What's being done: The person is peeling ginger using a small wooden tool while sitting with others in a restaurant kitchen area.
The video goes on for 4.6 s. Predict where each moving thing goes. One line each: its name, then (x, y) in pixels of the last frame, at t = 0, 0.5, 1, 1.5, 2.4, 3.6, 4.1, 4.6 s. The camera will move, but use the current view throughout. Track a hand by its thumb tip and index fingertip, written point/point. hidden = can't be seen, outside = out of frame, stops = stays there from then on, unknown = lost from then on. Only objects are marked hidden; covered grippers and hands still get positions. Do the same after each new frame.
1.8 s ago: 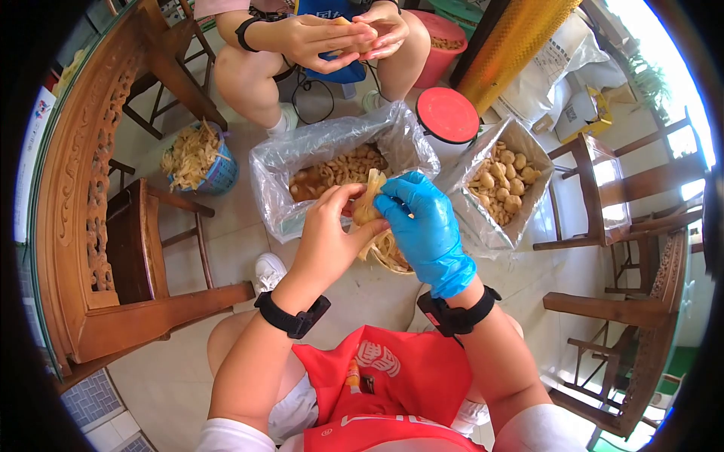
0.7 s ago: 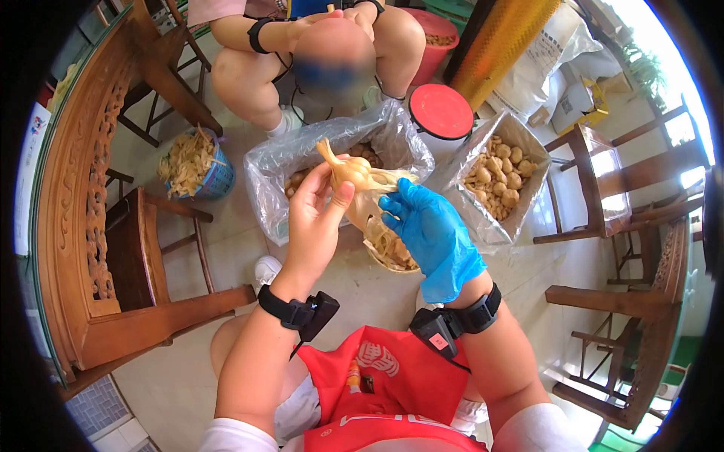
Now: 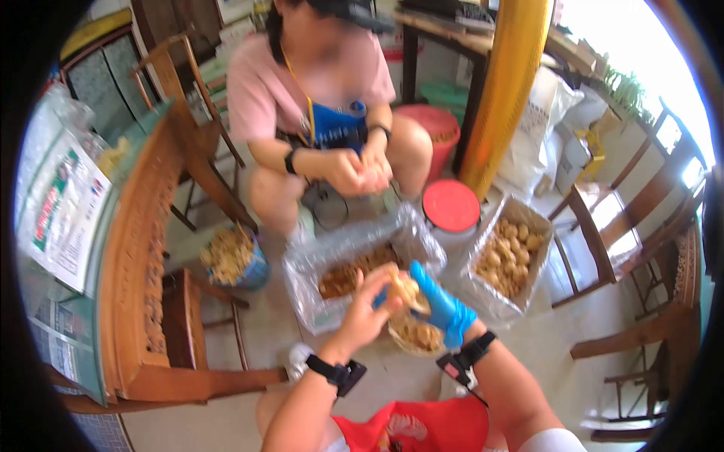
pickled garlic bulb with stem: (404, 289) (387, 292) (378, 291) (371, 285) (379, 286) (342, 271) (362, 286) (377, 294)
left hand: (403, 301)/(403, 279) (404, 308)/(394, 277) (395, 295)/(376, 286) (385, 284)/(378, 288) (394, 287)/(373, 282) (360, 277)/(345, 260) (382, 292)/(366, 276) (389, 306)/(382, 282)
right hand: (417, 269)/(393, 280) (405, 271)/(381, 297) (384, 280)/(364, 289) (388, 286)/(395, 298) (404, 274)/(416, 291) (426, 292)/(435, 288) (407, 293)/(415, 290) (381, 295)/(385, 288)

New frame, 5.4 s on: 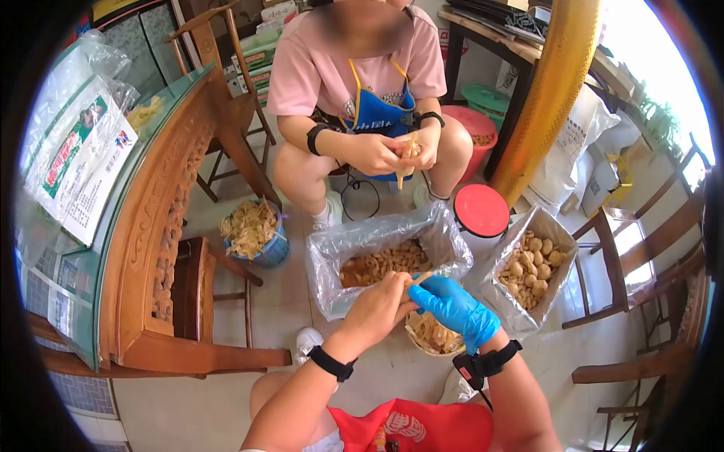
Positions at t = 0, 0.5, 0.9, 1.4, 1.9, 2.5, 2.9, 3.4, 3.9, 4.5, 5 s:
pickled garlic bulb with stem: (408, 288) (408, 289) (407, 290) (405, 290) (410, 285) (413, 286) (405, 289) (402, 314) (394, 291) (409, 297) (399, 287)
left hand: (415, 305)/(407, 278) (420, 306)/(409, 276) (422, 309)/(405, 277) (420, 311)/(408, 277) (424, 303)/(414, 267) (415, 297)/(411, 268) (416, 302)/(409, 274) (415, 314)/(414, 290) (394, 294)/(402, 288) (421, 306)/(416, 290) (406, 291)/(408, 287)
right hand: (412, 294)/(412, 296) (415, 294)/(412, 288) (413, 292)/(410, 292) (418, 286)/(408, 291) (418, 287)/(413, 276) (415, 302)/(421, 265) (418, 298)/(415, 278) (418, 309)/(413, 299) (398, 296)/(402, 289) (414, 307)/(409, 293) (420, 296)/(415, 290)

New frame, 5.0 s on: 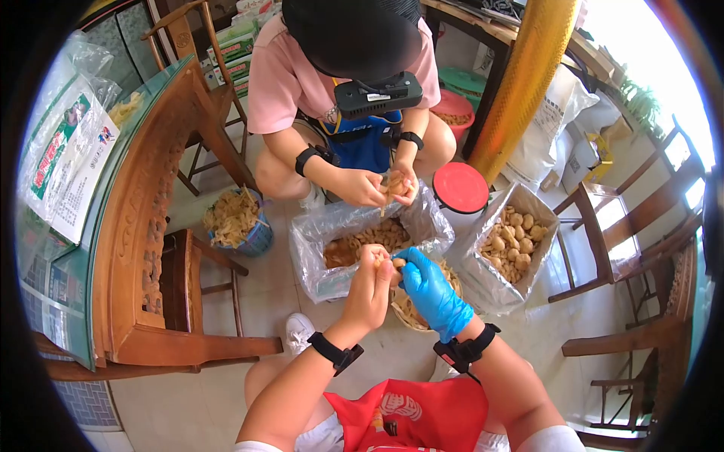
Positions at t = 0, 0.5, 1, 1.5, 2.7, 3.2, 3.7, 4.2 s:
pickled garlic bulb with stem: (382, 261) (356, 250) (355, 251) (370, 256) (351, 254) (362, 252) (367, 256) (346, 253)
left hand: (390, 263)/(391, 260) (362, 243)/(364, 248) (366, 256)/(361, 244) (382, 272)/(370, 255) (364, 258)/(355, 244) (371, 252)/(372, 253) (373, 248)/(377, 252) (358, 253)/(343, 247)
right hand: (403, 268)/(398, 264) (414, 258)/(412, 258) (408, 238)/(413, 220) (382, 264)/(382, 251) (368, 247)/(365, 237) (377, 258)/(379, 251) (386, 260)/(389, 256) (391, 235)/(389, 236)

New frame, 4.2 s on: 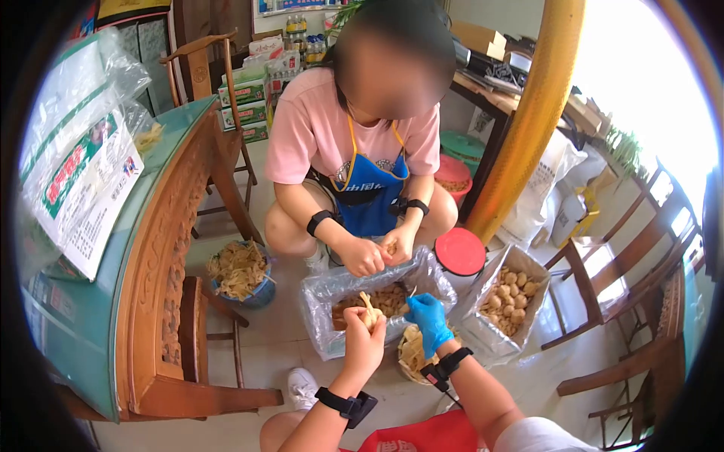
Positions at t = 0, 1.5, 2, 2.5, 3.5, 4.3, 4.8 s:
pickled garlic bulb with stem: (370, 316) (376, 304) (360, 303) (373, 306) (397, 311) (363, 310) (381, 308)
left hand: (382, 317)/(367, 311) (380, 307)/(376, 299) (360, 302)/(360, 298) (368, 304)/(370, 303) (394, 306)/(401, 310) (368, 306)/(369, 311) (370, 303)/(384, 305)
right hand: (406, 299)/(403, 300) (392, 311)/(393, 306) (415, 297)/(411, 298) (391, 299)/(382, 299) (411, 313)/(412, 305) (423, 299)/(421, 300) (411, 285)/(405, 277)

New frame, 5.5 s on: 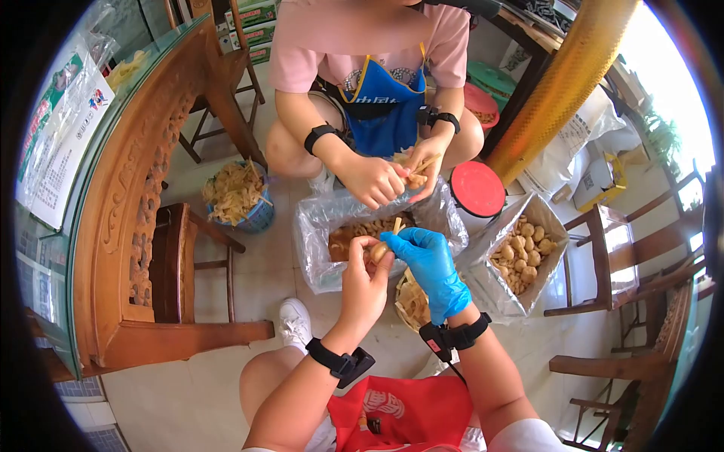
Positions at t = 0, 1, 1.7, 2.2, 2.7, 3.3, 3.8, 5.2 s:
pickled garlic bulb with stem: (379, 251) (373, 249) (374, 244) (381, 252) (364, 240) (392, 251) (380, 240) (368, 239)
left hand: (389, 252)/(380, 244) (381, 250)/(371, 242) (367, 243)/(370, 233) (373, 245)/(379, 241) (369, 242)/(369, 235) (393, 253)/(395, 248) (368, 241)/(378, 233) (369, 245)/(363, 227)
right hand: (390, 240)/(387, 243) (390, 253)/(391, 245) (416, 228)/(415, 213) (395, 246)/(394, 240) (398, 255)/(397, 249) (404, 242)/(393, 238) (398, 237)/(394, 233) (374, 258)/(368, 266)

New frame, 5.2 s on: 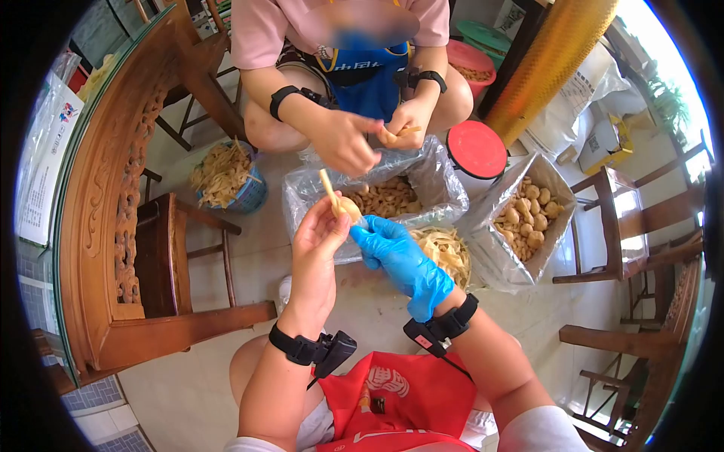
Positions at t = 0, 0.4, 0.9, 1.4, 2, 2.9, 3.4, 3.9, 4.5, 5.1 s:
pickled garlic bulb with stem: (346, 209) (335, 213) (291, 200) (303, 202) (242, 236) (243, 253) (288, 244) (366, 232) (373, 222) (407, 228)
left hand: (345, 215)/(341, 195) (337, 218)/(328, 200) (287, 201)/(286, 187) (305, 202)/(299, 188) (236, 239)/(238, 220) (233, 253)/(242, 241) (284, 249)/(291, 230) (377, 250)/(372, 220) (385, 236)/(376, 211) (403, 241)/(396, 216)
right hand: (354, 230)/(350, 239) (355, 245)/(359, 243) (432, 253)/(437, 244) (441, 269)/(442, 264) (343, 304)/(345, 294) (339, 291)/(342, 288) (377, 219)/(386, 207) (381, 255)/(383, 239) (391, 230)/(391, 211) (408, 225)/(407, 226)

